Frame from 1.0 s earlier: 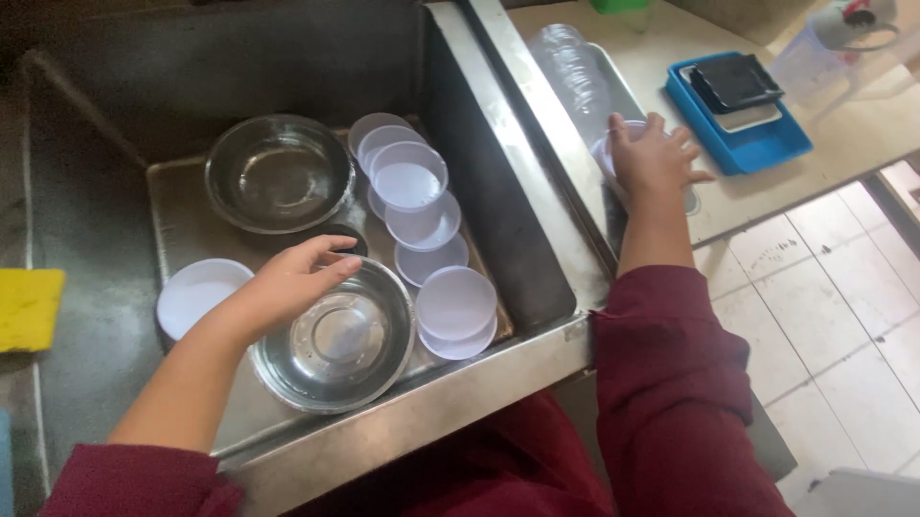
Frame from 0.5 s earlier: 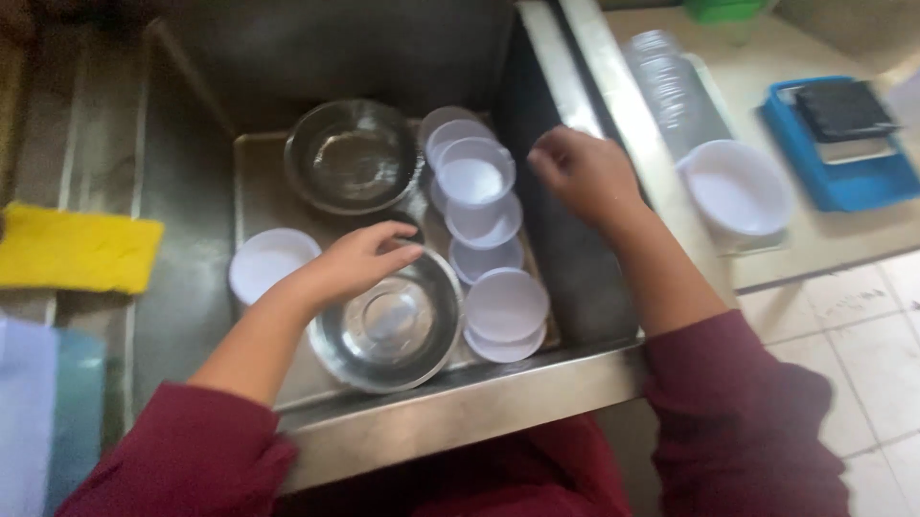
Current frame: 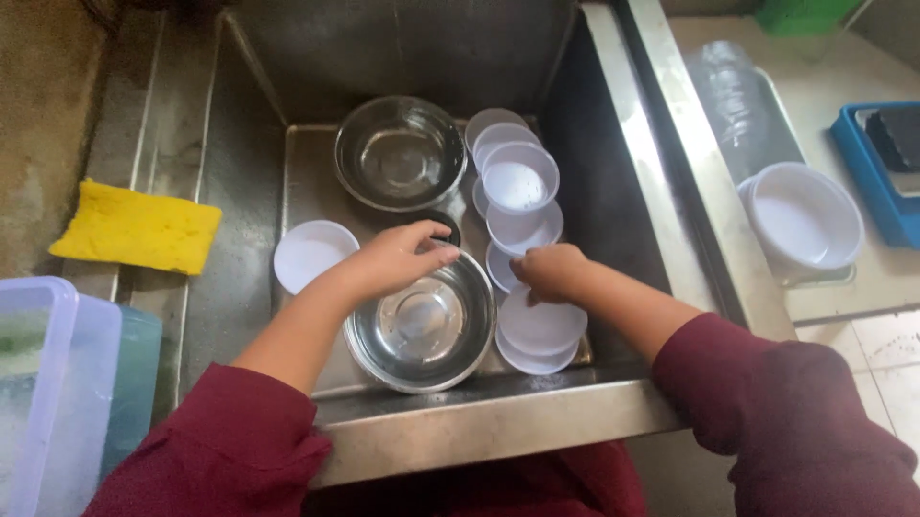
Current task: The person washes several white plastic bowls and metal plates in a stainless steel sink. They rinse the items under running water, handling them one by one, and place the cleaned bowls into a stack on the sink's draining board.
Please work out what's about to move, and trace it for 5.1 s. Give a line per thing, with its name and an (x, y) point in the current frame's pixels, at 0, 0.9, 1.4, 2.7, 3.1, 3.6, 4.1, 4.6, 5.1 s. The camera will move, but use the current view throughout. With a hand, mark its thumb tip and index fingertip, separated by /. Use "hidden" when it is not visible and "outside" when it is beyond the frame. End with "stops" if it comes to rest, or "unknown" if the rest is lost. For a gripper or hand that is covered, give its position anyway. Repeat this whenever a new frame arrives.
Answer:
white plastic bowl: (542, 322) (562, 308) (431, 272) (380, 313) (400, 325) (389, 318) (417, 271) (413, 287) (436, 199)
left hand: (456, 251)/(450, 232) (451, 254)/(444, 235) (435, 227)/(431, 207) (417, 250)/(412, 229) (421, 254)/(410, 236) (407, 258)/(406, 240) (425, 205)/(426, 240) (425, 199)/(433, 218) (437, 244)/(431, 237)
right hand: (529, 296)/(523, 275) (538, 297)/(534, 255) (456, 286)/(441, 236) (431, 287)/(407, 271) (432, 321)/(424, 303) (416, 294)/(414, 282) (481, 274)/(451, 240) (472, 316)/(426, 258) (485, 253)/(467, 228)

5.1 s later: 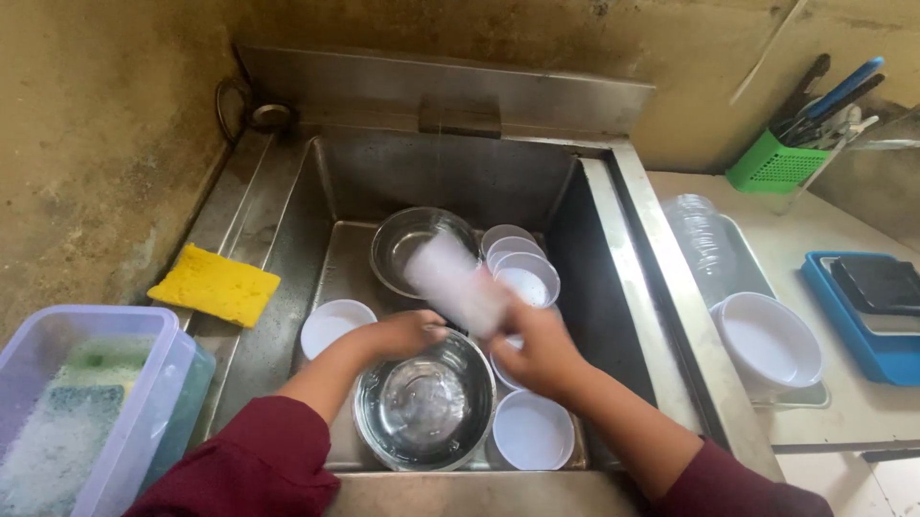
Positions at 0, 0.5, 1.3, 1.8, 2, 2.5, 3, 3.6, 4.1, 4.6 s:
white plastic bowl: (456, 284) (447, 322) (473, 272) (452, 326) (480, 319) (519, 277) (467, 323) (469, 319) (527, 267) (467, 316)
left hand: (448, 331)/(443, 326) (451, 335)/(446, 312) (445, 346)/(441, 306) (453, 357)/(446, 317) (455, 358)/(446, 309) (456, 350)/(450, 312) (443, 355)/(442, 313) (461, 353)/(454, 311) (459, 347)/(455, 304) (463, 348)/(453, 304)
right hand: (489, 338)/(476, 316) (490, 351)/(457, 299) (495, 310)/(503, 264) (499, 347)/(467, 303) (506, 305)/(505, 255) (523, 276)/(530, 256) (504, 314)/(496, 281) (501, 318)/(503, 302) (521, 280)/(489, 289) (502, 314)/(504, 315)

